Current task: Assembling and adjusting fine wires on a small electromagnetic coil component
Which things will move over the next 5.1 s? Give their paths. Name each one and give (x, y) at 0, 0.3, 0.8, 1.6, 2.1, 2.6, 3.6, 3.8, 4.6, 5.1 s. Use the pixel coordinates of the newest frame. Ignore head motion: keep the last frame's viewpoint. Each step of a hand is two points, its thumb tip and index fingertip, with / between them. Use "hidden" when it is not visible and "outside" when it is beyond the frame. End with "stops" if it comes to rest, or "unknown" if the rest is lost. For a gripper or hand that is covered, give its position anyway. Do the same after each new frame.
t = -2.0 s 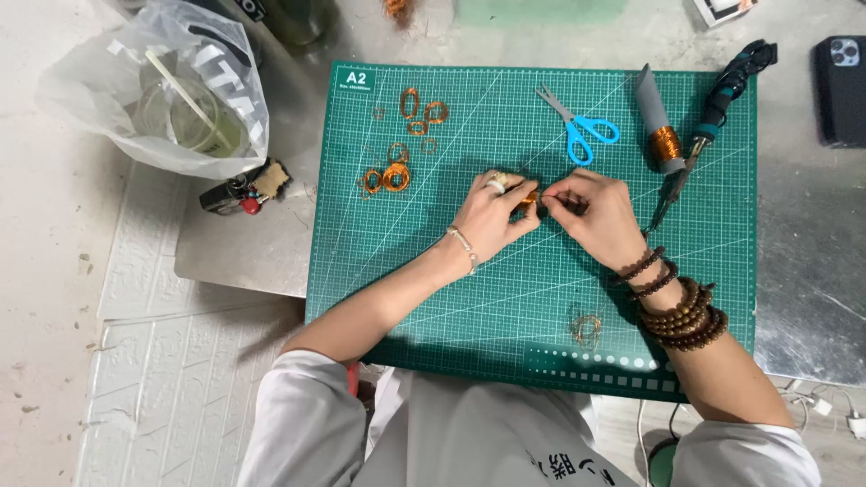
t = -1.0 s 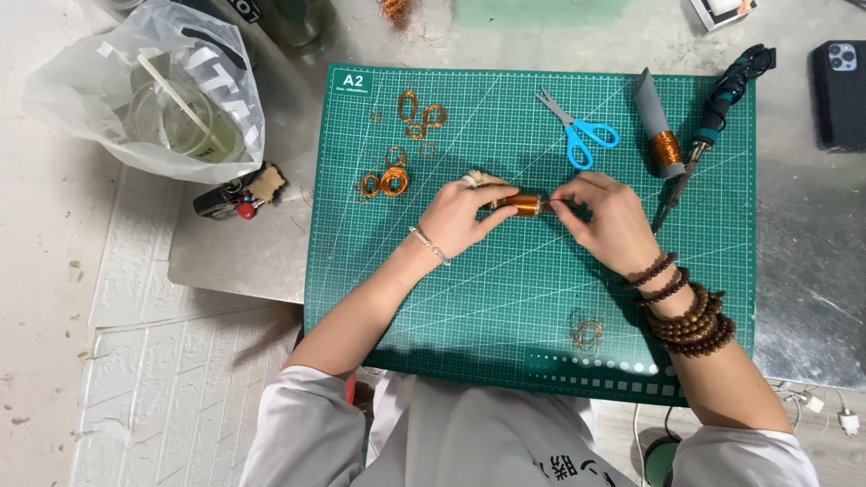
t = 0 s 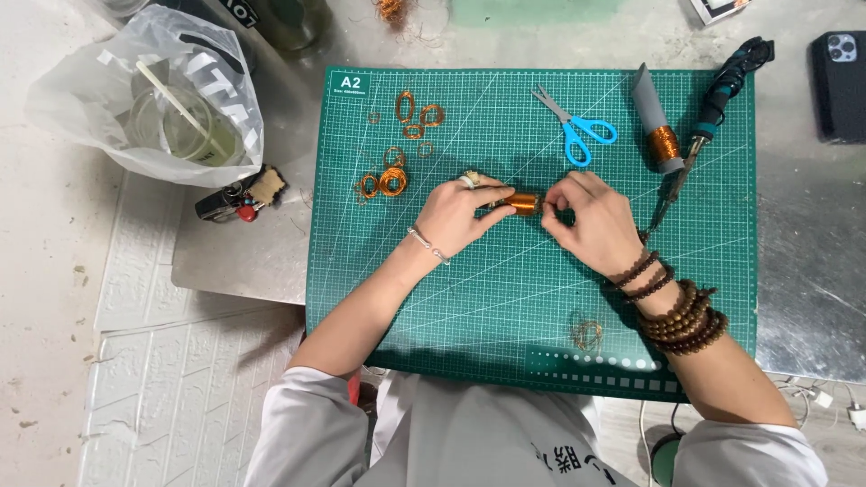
copper-wound coil armature: (522, 203) (522, 203) (522, 203) (519, 200) (520, 196) (521, 197) (515, 196) (509, 189) (543, 176) (536, 185)
small tangle of fine copper wire: (586, 333) (586, 333) (586, 333) (586, 333) (586, 333) (586, 333) (586, 333) (569, 357) (585, 336) (595, 303)
left hand: (509, 209)/(512, 195) (510, 206)/(512, 194) (511, 209)/(511, 196) (494, 202)/(493, 196) (486, 196)/(485, 191) (467, 172)/(472, 174) (446, 145)/(451, 147) (474, 154)/(479, 152) (563, 205)/(528, 158) (528, 204)/(528, 174)
right hand: (548, 207)/(550, 205) (545, 205)/(546, 204) (546, 207)/(547, 205) (555, 203)/(554, 203) (553, 209)/(551, 203) (555, 201)/(550, 211) (537, 222)/(536, 214) (522, 214)/(506, 212) (573, 174)/(574, 177) (556, 177)/(548, 163)

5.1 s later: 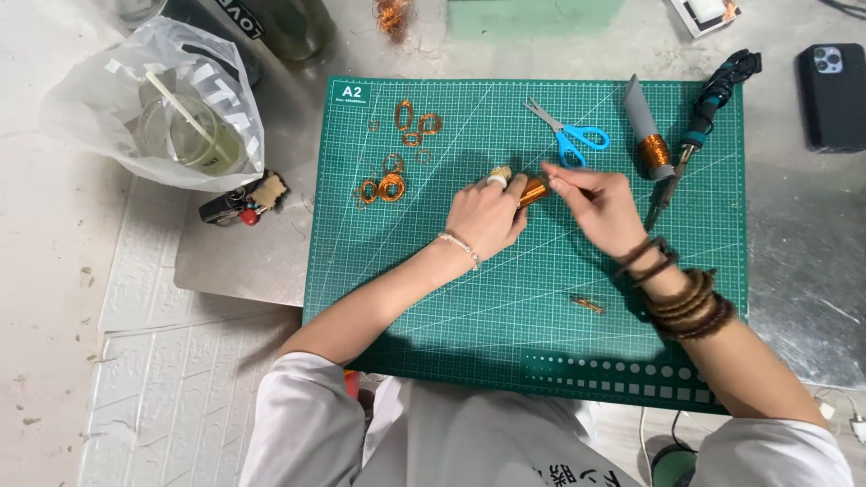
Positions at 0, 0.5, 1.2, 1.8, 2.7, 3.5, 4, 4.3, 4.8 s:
small tangle of fine copper wire: (587, 304) (568, 292) (554, 294) (538, 278) stops
left hand: (523, 210)/(524, 180) (508, 208)/(507, 177) (510, 206)/(509, 181) (519, 206)/(519, 181) (509, 203)/(516, 179) (525, 197)/(533, 170) (535, 185)/(536, 169) stops
right hand: (550, 183)/(543, 170) (539, 206)/(534, 224) (550, 198)/(555, 200) (545, 200)/(557, 215) (551, 194)/(561, 210) (545, 198)/(559, 210) stops

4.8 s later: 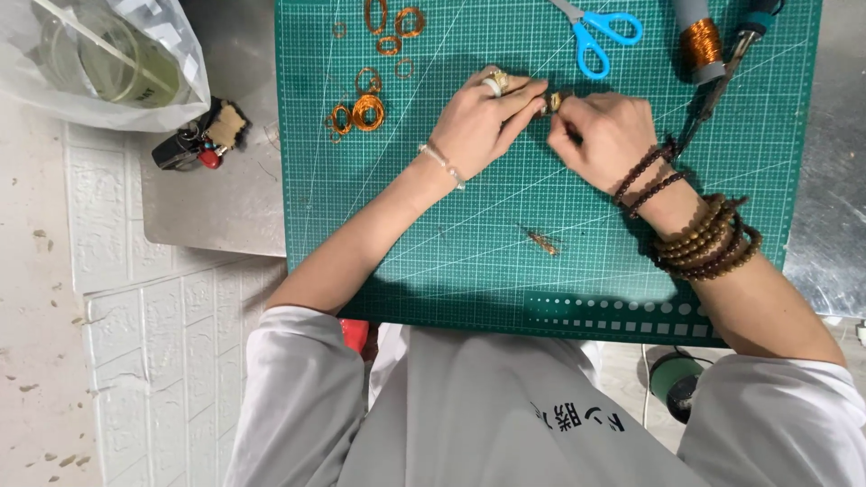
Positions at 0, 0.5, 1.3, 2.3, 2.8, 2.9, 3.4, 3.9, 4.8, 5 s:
copper-wound coil armature: (536, 107) (532, 109) (527, 110) (529, 110) (522, 95) (523, 90) (522, 109) (517, 107) (525, 109) (525, 109)
left hand: (539, 103)/(546, 84) (524, 114)/(543, 83) (521, 129)/(519, 87) (508, 124)/(505, 96) (520, 118)/(514, 85) (525, 112)/(518, 73) (529, 127)/(524, 80) (525, 112)/(530, 89) (529, 125)/(538, 87) (527, 123)/(542, 90)
right hand: (557, 113)/(570, 137) (559, 110)/(576, 129) (558, 121)/(574, 137) (561, 114)/(580, 136) (577, 96)/(565, 114) (582, 88)/(567, 99) (589, 89)/(571, 95) (574, 103)/(558, 100) (563, 113)/(582, 103) (564, 108)/(584, 109)

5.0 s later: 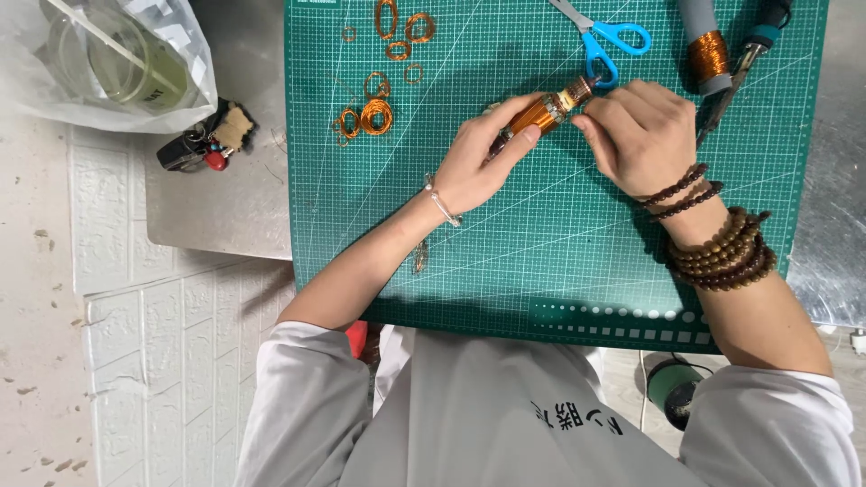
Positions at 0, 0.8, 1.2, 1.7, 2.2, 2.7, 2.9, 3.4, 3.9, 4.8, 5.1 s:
left hand: (535, 130)/(550, 98) (543, 136)/(542, 113) (543, 133)/(543, 119) (535, 148)/(544, 122) (524, 154)/(546, 120) (526, 154)/(549, 118) (528, 155)/(553, 117) (525, 155)/(550, 108) (526, 160)/(554, 116) (530, 147)/(551, 116) (529, 149)/(546, 115)
right hand: (573, 117)/(592, 117) (571, 124)/(577, 128) (577, 124)/(586, 140) (583, 117)/(595, 134) (585, 117)/(599, 133) (588, 117)/(600, 132) (584, 120)/(593, 134) (581, 124)/(584, 134) (581, 123)/(593, 138) stops

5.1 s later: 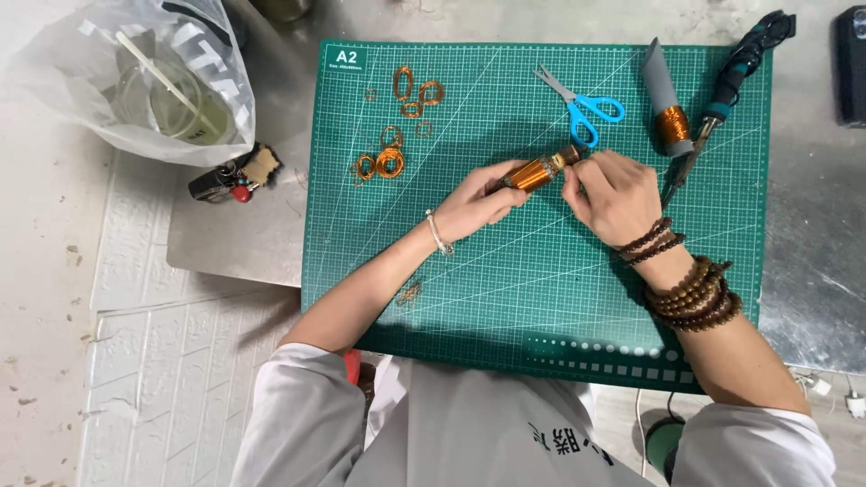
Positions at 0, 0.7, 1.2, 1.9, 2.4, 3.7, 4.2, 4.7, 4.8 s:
copper-wound coil armature: (530, 174) (528, 174) (522, 168) (512, 155) (521, 164) (511, 152) (491, 135) (503, 136) (509, 144)
left hand: (521, 194)/(535, 167) (510, 183)/(534, 166) (506, 181)/(527, 156) (501, 167)/(517, 140) (510, 177)/(523, 148) (501, 170)/(514, 136) (483, 153)/(487, 120) (499, 155)/(506, 115) (506, 165)/(510, 121)
right hand: (568, 167)/(580, 184) (578, 161)/(571, 172) (633, 136)/(614, 154) (723, 107)/(700, 120) (560, 163)/(557, 158) (642, 138)/(646, 138) (715, 120)/(710, 116) (601, 164)/(583, 150) (558, 178)/(559, 141)

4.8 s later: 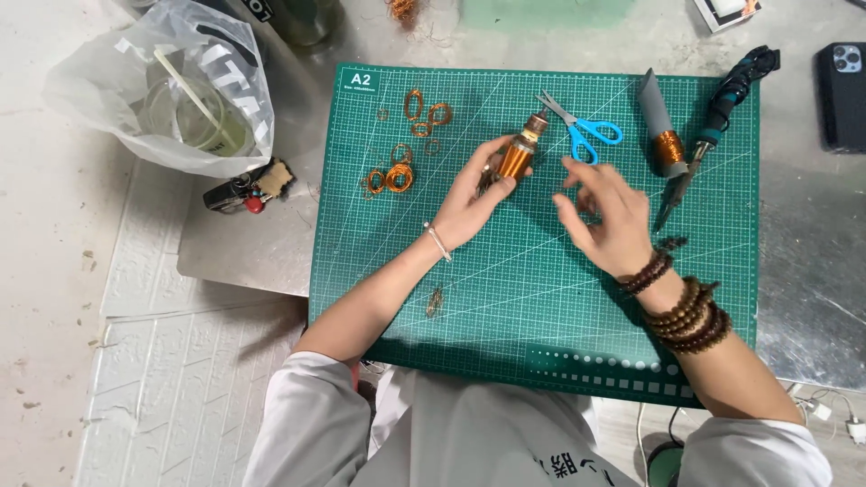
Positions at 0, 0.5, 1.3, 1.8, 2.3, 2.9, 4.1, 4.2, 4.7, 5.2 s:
copper-wound coil armature: (516, 161) (532, 176) (522, 168) (513, 173) (510, 170) (488, 154) (499, 162) (497, 161) (497, 164) (519, 187)
small tangle of fine copper wire: (434, 302) (434, 302) (434, 302) (434, 302) (434, 302) (434, 302) (434, 302) (434, 302) (434, 302) (470, 279)
left hand: (512, 181)/(517, 140) (528, 199)/(531, 149) (519, 185)/(524, 141) (515, 178)/(530, 146) (512, 176)/(525, 144) (492, 159)/(493, 128) (506, 165)/(505, 140) (505, 165)/(504, 141) (506, 168)/(496, 144) (518, 189)/(514, 176)
right hand: (561, 193)/(563, 159) (551, 193)/(565, 147) (550, 201)/(536, 205) (542, 208)/(529, 211) (542, 208)/(531, 216) (559, 201)/(546, 214) (612, 179)/(608, 193) (611, 179)/(608, 192) (616, 168)/(610, 176) (617, 163)/(611, 169)

